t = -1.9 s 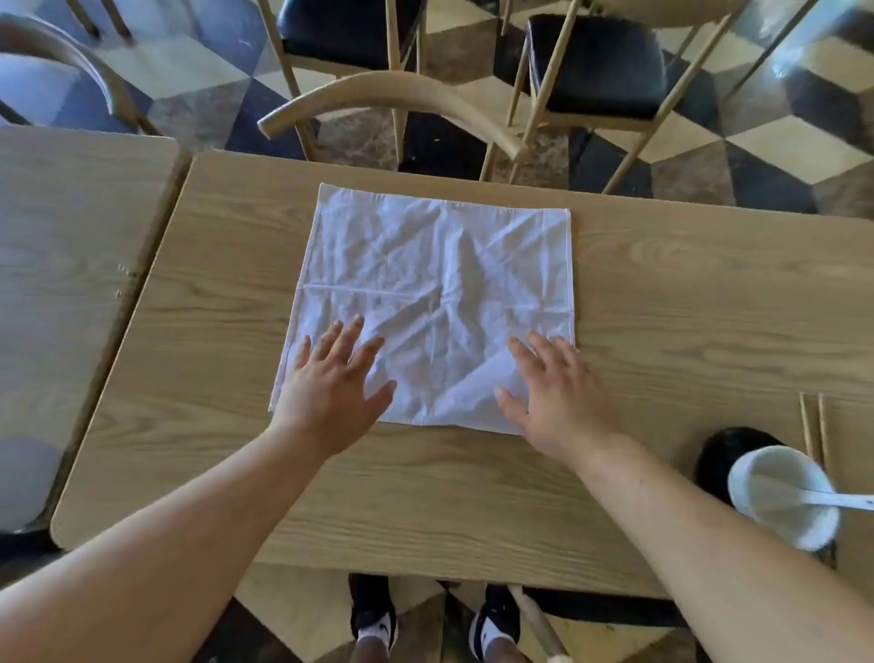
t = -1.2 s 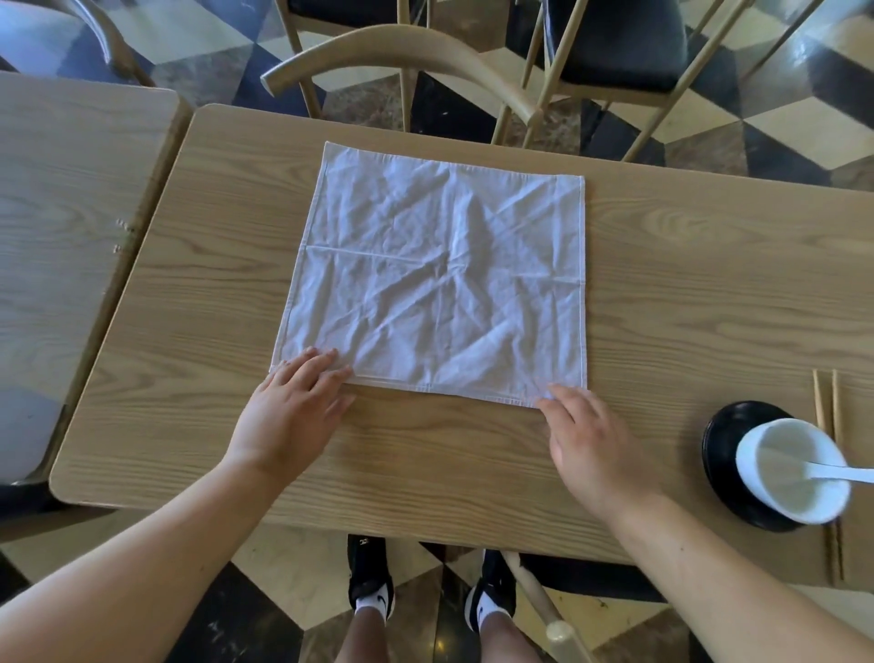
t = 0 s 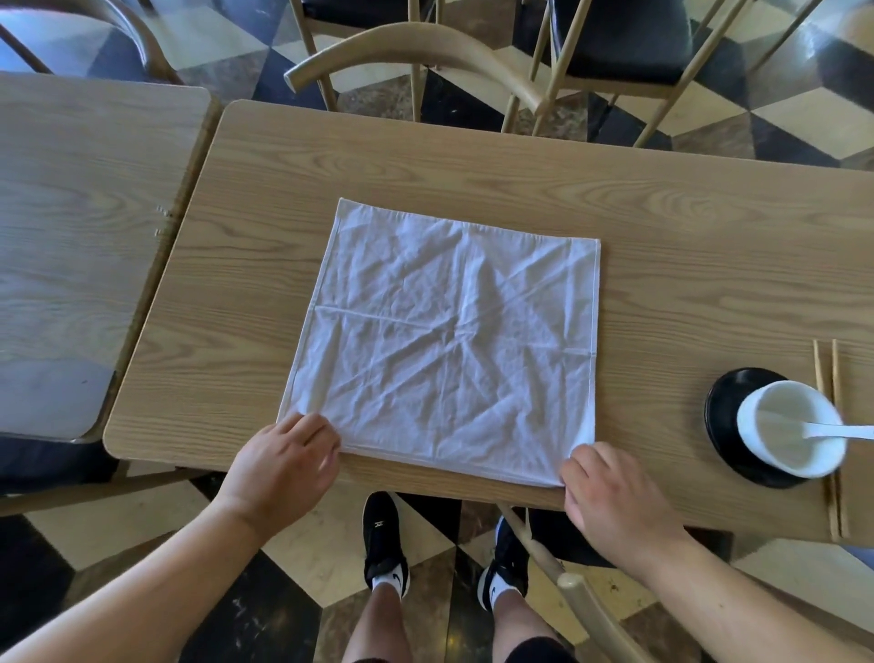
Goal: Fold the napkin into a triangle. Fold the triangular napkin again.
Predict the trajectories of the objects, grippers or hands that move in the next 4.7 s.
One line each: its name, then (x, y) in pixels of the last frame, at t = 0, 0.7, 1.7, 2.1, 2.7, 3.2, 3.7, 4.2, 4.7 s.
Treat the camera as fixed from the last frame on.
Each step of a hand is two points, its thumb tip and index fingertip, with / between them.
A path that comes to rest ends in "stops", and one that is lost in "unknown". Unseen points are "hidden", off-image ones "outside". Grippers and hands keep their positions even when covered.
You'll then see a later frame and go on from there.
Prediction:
white cloth napkin: (451, 342) (448, 341) (404, 308) (396, 296) (404, 291) (405, 295) (367, 297) (352, 318) (361, 307)
left hand: (333, 449)/(328, 452) (351, 345)/(339, 310) (325, 318)/(317, 283) (320, 314)/(319, 282) (329, 320)/(318, 284) (334, 319)/(322, 286) (309, 324)/(295, 328) (270, 342)/(286, 378) (328, 381)/(341, 394)
right hand: (579, 498)/(576, 496) (581, 463)/(578, 453) (387, 218)/(387, 220) (358, 188)/(357, 192) (446, 214)/(453, 202) (551, 239)/(556, 245) (373, 313)/(364, 304) (310, 414)/(295, 408) (356, 422)/(355, 389)

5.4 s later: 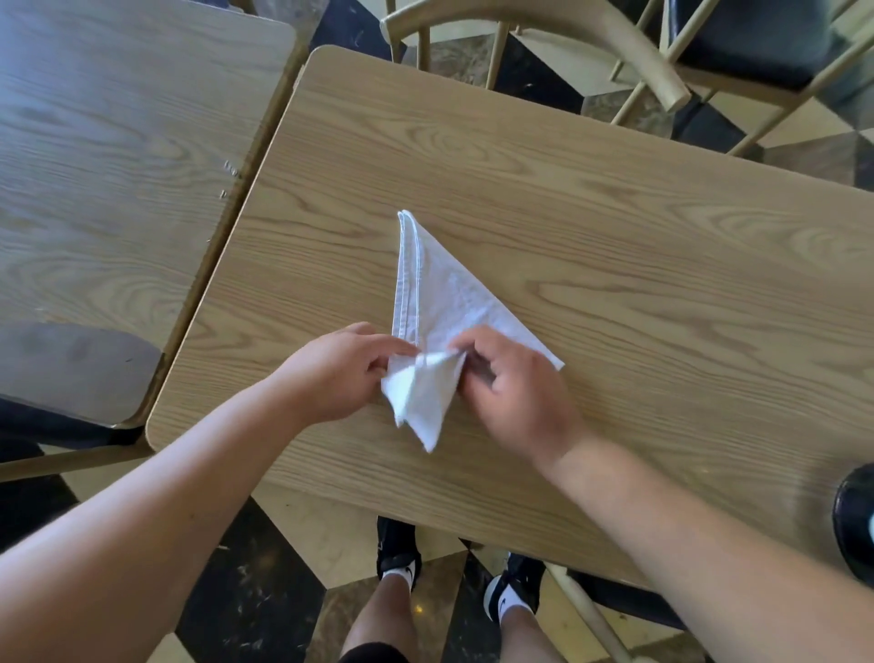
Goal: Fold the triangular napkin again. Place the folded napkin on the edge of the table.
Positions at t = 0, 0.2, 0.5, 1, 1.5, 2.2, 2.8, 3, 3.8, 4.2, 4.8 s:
white cloth napkin: (448, 321) (430, 303) (437, 292) (452, 294) (450, 302) (503, 370) (505, 386) (506, 386) (491, 339) (495, 344) (502, 354)
left hand: (380, 369)/(409, 366) (380, 369)/(370, 367) (410, 304)/(384, 343) (438, 278)/(461, 243) (452, 273)/(449, 234) (488, 419)/(488, 436) (444, 437)/(475, 392) (460, 452)/(475, 388) (470, 333)/(445, 374) (493, 314)/(513, 275) (505, 315)/(515, 280)
right hand: (459, 364)/(449, 361) (446, 265)/(447, 277) (442, 244)/(447, 249) (453, 334)/(458, 295) (499, 353)/(503, 306) (490, 495)/(500, 408) (527, 447)/(503, 433) (527, 456)/(500, 434) (505, 313)/(517, 324) (516, 330)/(531, 297) (519, 375)/(544, 332)

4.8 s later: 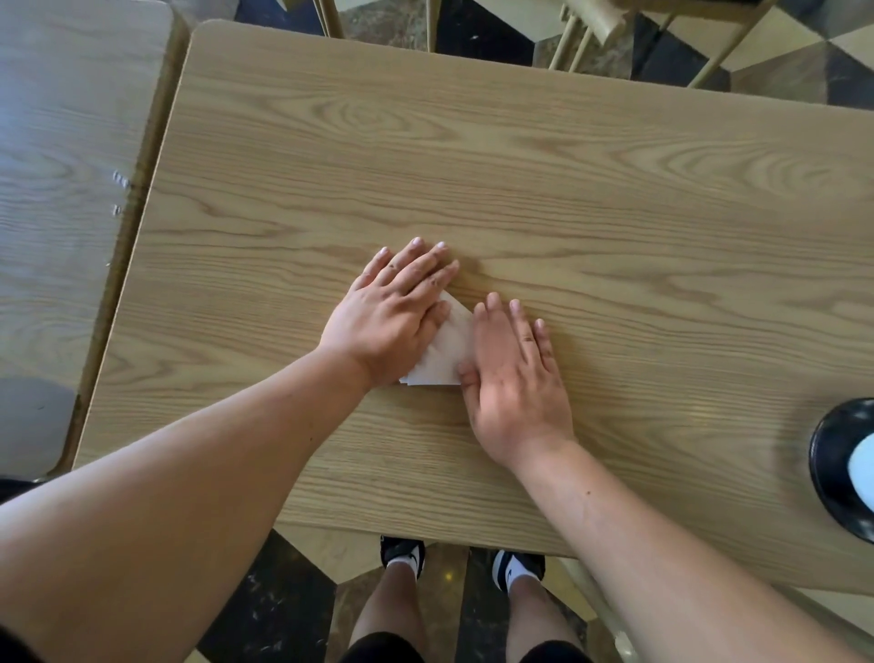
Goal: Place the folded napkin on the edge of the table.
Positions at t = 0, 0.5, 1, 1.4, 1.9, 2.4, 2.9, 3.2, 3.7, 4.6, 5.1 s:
white cloth napkin: (445, 342) (452, 347) (443, 357) (457, 355) (449, 358) (517, 366) (719, 393) (835, 418) outside outside outside
left hand: (441, 300)/(450, 260) (443, 308)/(436, 261) (436, 346)/(438, 299) (443, 346)/(436, 297) (419, 354)/(391, 336) (509, 370)/(483, 356) (697, 443)/(672, 424) (812, 448)/(783, 449) outside outside outside
right hand: (466, 362)/(489, 311) (487, 363)/(509, 313) (435, 382)/(454, 315) (493, 357)/(514, 304) (489, 356)/(552, 336) (522, 337)/(509, 343) (733, 364)/(724, 376) (859, 406)/(835, 413) outside outside outside

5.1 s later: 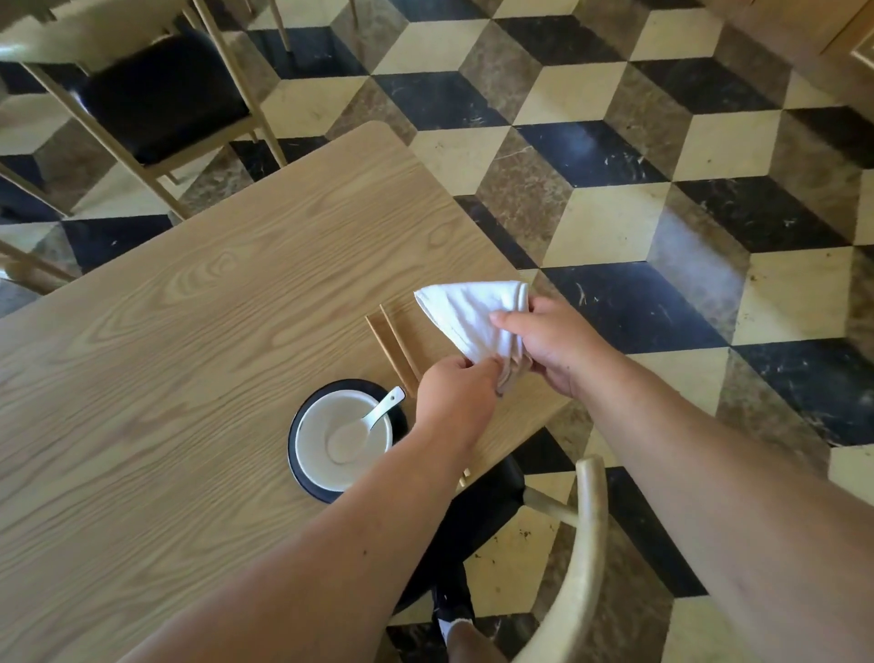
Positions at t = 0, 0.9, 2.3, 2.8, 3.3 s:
white cloth napkin: (481, 320) (494, 325) (504, 336) (492, 329) (490, 331)
left hand: (496, 357)/(499, 380) (496, 290)/(490, 260) (492, 296)/(490, 264) (492, 297)/(491, 263) (493, 309)/(498, 268)
right hand: (490, 316)/(490, 312) (491, 324)/(513, 289) (514, 364)/(538, 324) (487, 339)/(509, 302) (502, 352)/(521, 315)

